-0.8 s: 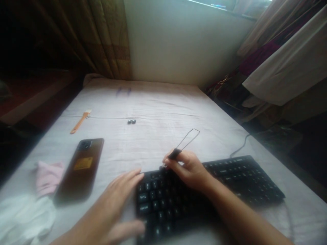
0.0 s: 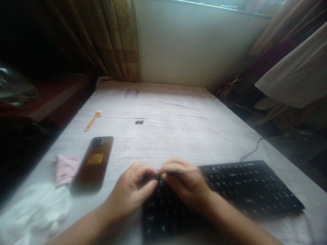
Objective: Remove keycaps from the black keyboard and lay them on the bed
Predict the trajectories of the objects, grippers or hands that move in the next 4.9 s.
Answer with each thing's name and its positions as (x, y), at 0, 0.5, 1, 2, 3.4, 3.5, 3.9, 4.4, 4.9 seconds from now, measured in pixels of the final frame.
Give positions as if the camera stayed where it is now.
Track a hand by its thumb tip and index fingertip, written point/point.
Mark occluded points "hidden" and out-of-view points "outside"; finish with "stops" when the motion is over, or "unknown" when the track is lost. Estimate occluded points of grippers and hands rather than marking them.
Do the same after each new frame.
wire keycap puller with black handle: (174, 173) (176, 188) hidden hidden (168, 176) stops
black keycap: (158, 176) (155, 173) (155, 173) (146, 163) (145, 122) stops
left hand: (154, 181)/(156, 178) (150, 176)/(150, 174) (150, 176)/(150, 172) (144, 166)/(148, 163) (141, 163)/(144, 158) stops
right hand: (164, 175)/(158, 176) (167, 172)/(159, 172) (164, 176)/(160, 177) (151, 161)/(149, 166) (145, 124)/(146, 120) unknown

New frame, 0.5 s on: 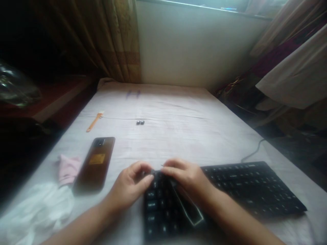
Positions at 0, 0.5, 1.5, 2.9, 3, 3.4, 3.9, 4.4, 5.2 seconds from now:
wire keycap puller with black handle: (176, 189) hidden hidden (169, 177) (169, 177) (169, 177) (169, 177) (169, 177) (168, 168)
black keycap: (156, 174) (156, 174) (147, 164) (146, 122) stops
left hand: (151, 177)/(151, 175) (151, 176)/(151, 173) (146, 167)/(149, 164) (142, 164)/(145, 158) (142, 164)/(145, 158) (142, 164)/(146, 158) (143, 164)/(146, 157) (144, 164)/(147, 158) (146, 164)/(147, 157)
right hand: (168, 172)/(160, 172) (165, 176)/(161, 178) (152, 162)/(150, 166) (146, 124)/(147, 121) unknown

